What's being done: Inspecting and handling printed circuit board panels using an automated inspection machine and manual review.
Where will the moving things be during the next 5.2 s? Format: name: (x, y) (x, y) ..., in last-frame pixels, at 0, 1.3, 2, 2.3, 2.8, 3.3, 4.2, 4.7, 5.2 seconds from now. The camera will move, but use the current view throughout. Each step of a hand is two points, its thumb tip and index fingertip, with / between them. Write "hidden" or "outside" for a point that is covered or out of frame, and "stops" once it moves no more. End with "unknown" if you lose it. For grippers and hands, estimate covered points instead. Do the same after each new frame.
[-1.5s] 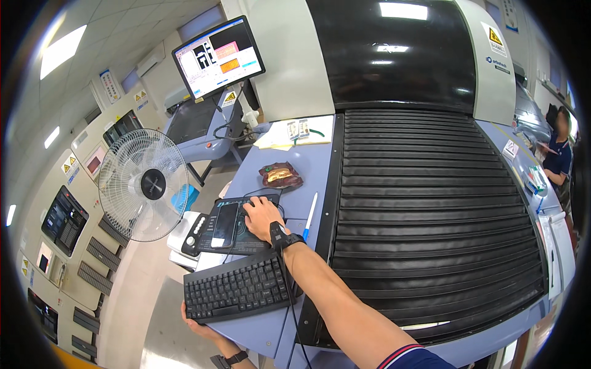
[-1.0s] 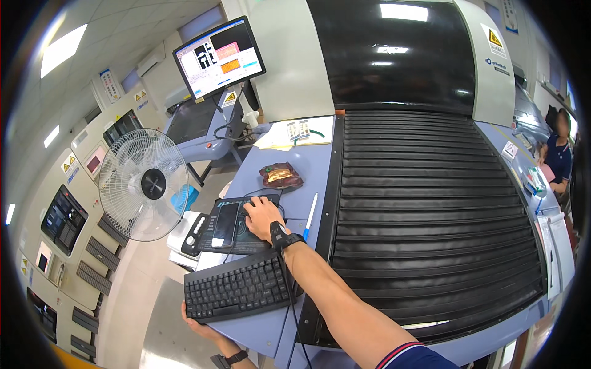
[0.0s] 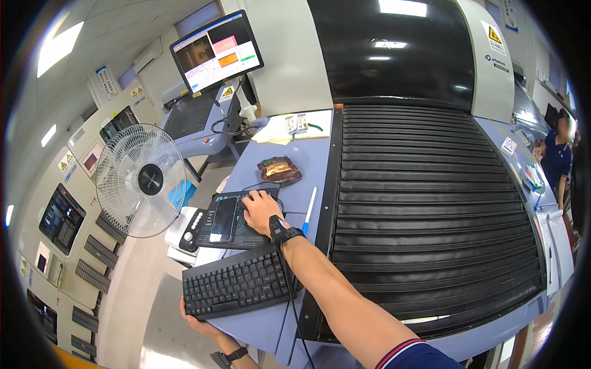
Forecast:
copper circuit board panel: hidden (438, 214) (438, 214) (438, 214) (426, 210) (430, 207) (433, 207) (428, 211) (417, 209)
left hand: (183, 317)/(183, 297) (185, 318)/(185, 297) (190, 305)/(189, 289) (181, 310)/(169, 300) (375, 257)/(361, 237) (357, 239)/(351, 219) (382, 262)/(368, 238) (380, 269)/(362, 248) (403, 283)/(394, 250)
right hand: (247, 211)/(246, 201) (248, 211)/(247, 202) (244, 192)/(250, 180) (364, 340)/(349, 306) (438, 257)/(444, 232) (444, 249)/(451, 226) (455, 245)/(439, 257) (446, 270)/(453, 247) (306, 202)/(306, 188)

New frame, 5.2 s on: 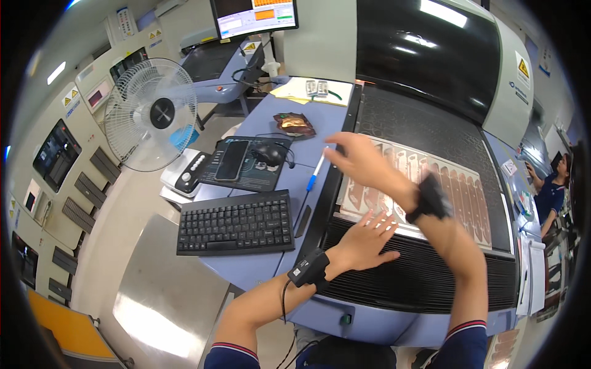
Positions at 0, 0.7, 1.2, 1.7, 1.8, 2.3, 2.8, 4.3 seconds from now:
left hand: (396, 253)/(393, 221) (390, 259)/(399, 226) (389, 261)/(398, 228) (389, 261)/(399, 228) (389, 260)/(398, 227) (391, 266)/(400, 227) unknown
right hand: (327, 153)/(328, 142) (259, 160)/(259, 147) (257, 160)/(256, 148) (256, 159)/(255, 148) (256, 160)/(256, 149) (264, 158)/(265, 146) stops

